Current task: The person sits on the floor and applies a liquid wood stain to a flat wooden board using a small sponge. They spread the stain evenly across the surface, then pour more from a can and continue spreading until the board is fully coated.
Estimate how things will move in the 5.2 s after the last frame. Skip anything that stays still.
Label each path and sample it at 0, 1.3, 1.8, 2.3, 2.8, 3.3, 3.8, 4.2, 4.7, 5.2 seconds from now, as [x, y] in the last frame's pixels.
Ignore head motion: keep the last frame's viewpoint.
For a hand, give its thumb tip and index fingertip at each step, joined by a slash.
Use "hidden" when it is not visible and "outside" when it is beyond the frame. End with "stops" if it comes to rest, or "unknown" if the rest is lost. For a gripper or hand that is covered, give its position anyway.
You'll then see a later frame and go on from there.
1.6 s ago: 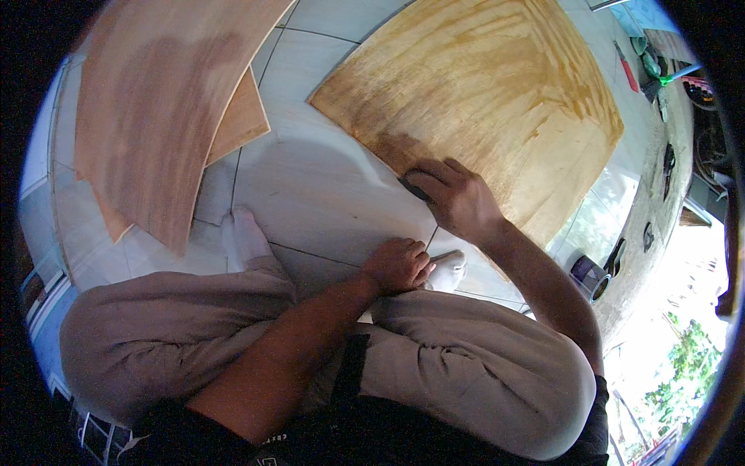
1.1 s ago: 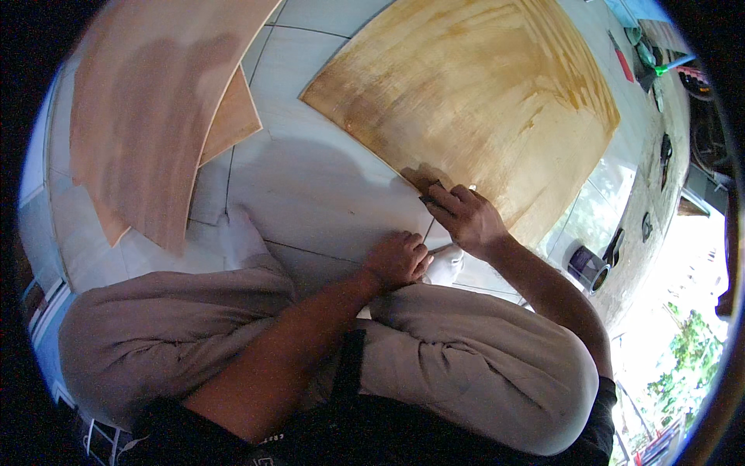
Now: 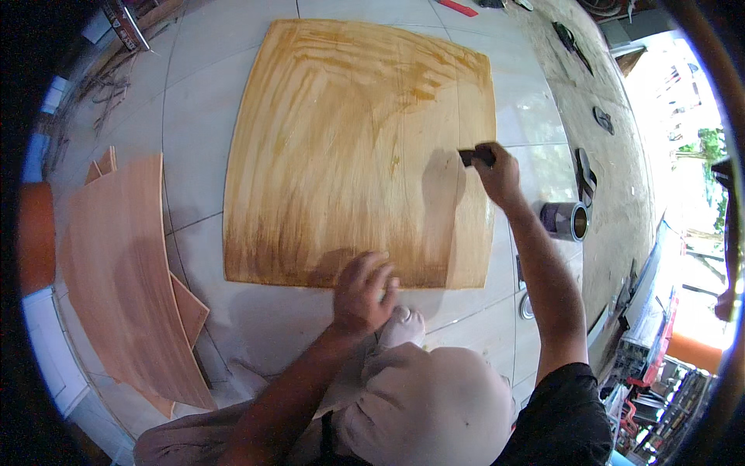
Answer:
small black spreader: [474, 156] [368, 137] [407, 71] [334, 151] [410, 151] [481, 136] [409, 77] [323, 154] [401, 31] [331, 39]
left hand: [393, 280]/[387, 265] [437, 239]/[435, 213] [439, 241]/[437, 214] [443, 237]/[437, 212] [429, 233]/[428, 207] [432, 238]/[424, 210] [435, 239]/[427, 211] [446, 246]/[439, 219] stops
right hand: [474, 159]/[478, 147] [376, 136]/[376, 130] [405, 72]/[410, 67] [337, 152]/[336, 144] [411, 156]/[409, 149] [490, 143]/[481, 133] [411, 78]/[414, 71] [331, 159]/[329, 147] [394, 32]/[394, 28] [346, 35]/[327, 36]

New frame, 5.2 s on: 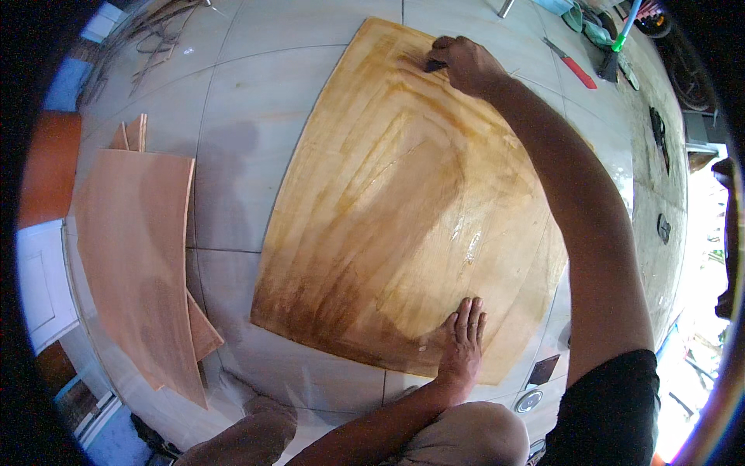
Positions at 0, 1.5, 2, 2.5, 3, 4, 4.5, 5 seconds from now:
small black spreader: [435, 64] [534, 194] [452, 113] [440, 183] [401, 171] [504, 203] [517, 316] [586, 386]
right hand: [455, 66]/[432, 58] [544, 198]/[526, 176] [468, 125]/[444, 111] [446, 214]/[430, 189] [415, 182]/[395, 173] [514, 209]/[500, 194] [516, 324]/[515, 311] [589, 396]/[584, 386]

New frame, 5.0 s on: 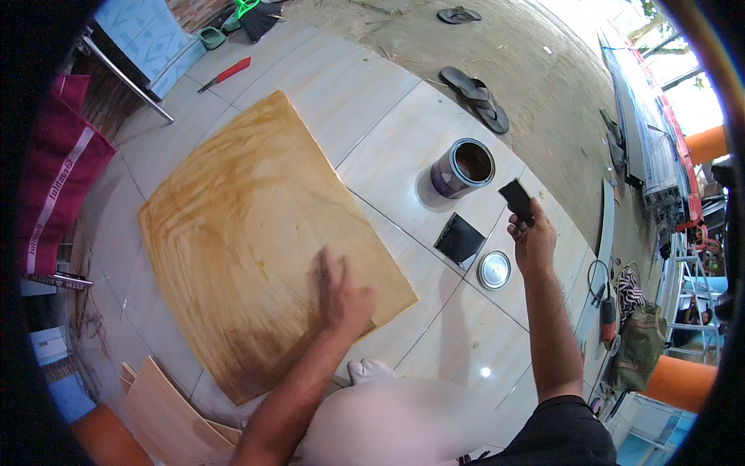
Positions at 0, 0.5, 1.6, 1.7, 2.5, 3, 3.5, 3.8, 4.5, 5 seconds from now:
small black spreader: [517, 200] [523, 309] [276, 126] [271, 122] [259, 137] [281, 152] [292, 145] [297, 164] [316, 115] [301, 116]
open purple tin can: [462, 169] [466, 168] [230, 152] [229, 152] [224, 146] [197, 165] [130, 291] [136, 328] stops
left hand: [377, 288]/[343, 254] [472, 198]/[441, 149] [234, 182]/[212, 130] [233, 181]/[211, 128] [240, 173]/[201, 138] [222, 185]/[178, 161] [146, 288]/[120, 296] [143, 320]/[132, 342] [236, 310]/[209, 301] [362, 287]/[353, 257]
right hand: [533, 203]/[518, 202] [537, 307]/[524, 306] [289, 123]/[280, 114] [285, 118]/[276, 110] [268, 133]/[263, 127] [285, 143]/[283, 139] [295, 147]/[298, 140] [299, 159]/[300, 151] [311, 112]/[322, 109] [296, 116]/[300, 109]

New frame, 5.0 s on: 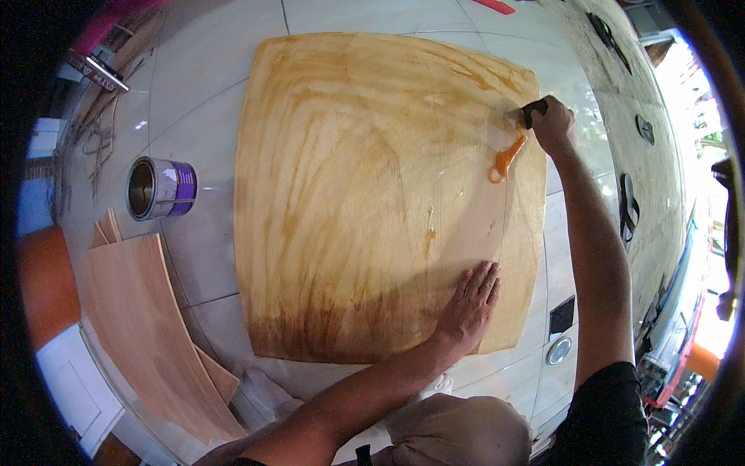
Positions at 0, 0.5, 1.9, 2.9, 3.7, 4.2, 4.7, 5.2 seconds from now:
small black spreader: [533, 113] [517, 104] [528, 115] [526, 142] [525, 243] [510, 325] [546, 286] [508, 128]
left hand: [487, 310]/[496, 279] [489, 307]/[496, 278] [483, 310]/[493, 279] [484, 305]/[494, 275] [477, 297]/[491, 268] [474, 293]/[488, 264] [458, 335]/[468, 312] [442, 371]/[442, 348]
right hand: [532, 110]/[536, 106] [520, 104]/[516, 95] [531, 115]/[526, 108] [531, 138]/[525, 133] [533, 254]/[525, 239] [514, 338]/[511, 322] [549, 293]/[544, 279] [520, 132]/[508, 121]

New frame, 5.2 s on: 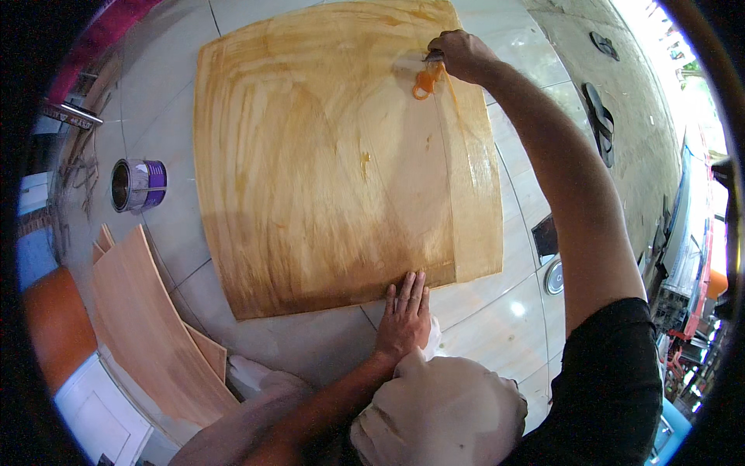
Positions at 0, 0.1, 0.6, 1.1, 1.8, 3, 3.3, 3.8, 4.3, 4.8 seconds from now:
small black spreader: [434, 56] [439, 66] [465, 142] [476, 245] [491, 196] [498, 279] [497, 278] [478, 136] [466, 245] [499, 190]
right hand: [446, 55]/[433, 50] [451, 67]/[437, 60] [481, 144]/[465, 138] [484, 259]/[475, 244] [505, 200]/[491, 191] [510, 281]/[500, 268] [501, 284]/[496, 267] [487, 139]/[476, 131] [475, 254]/[465, 243] [515, 197]/[504, 187]

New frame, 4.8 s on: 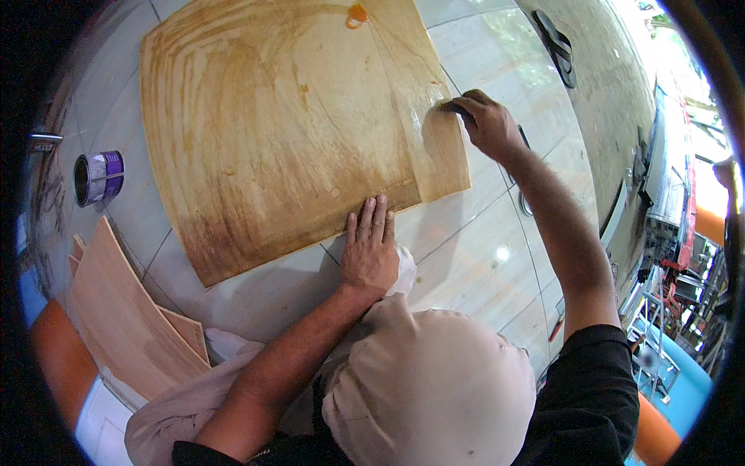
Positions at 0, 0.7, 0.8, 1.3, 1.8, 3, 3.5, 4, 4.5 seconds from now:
small black spreader: [453, 107] [459, 120] [462, 131] [471, 175] [459, 95] [413, 211] [439, 188] [419, 55] [367, 3]
left hand: [393, 244]/[387, 213] [393, 245]/[386, 212] [393, 244]/[387, 212] [391, 243]/[387, 210] [392, 244]/[386, 212] [375, 239]/[376, 212] [360, 276]/[360, 245] [361, 278]/[360, 248] [366, 279]/[363, 251]
right hand: [470, 112]/[457, 104] [473, 123]/[455, 116] [476, 135]/[459, 127] [482, 184]/[470, 170] [469, 104]/[457, 96] [411, 216]/[409, 204] [439, 192]/[438, 182] [422, 60]/[420, 50] [373, 2]/[365, 0]

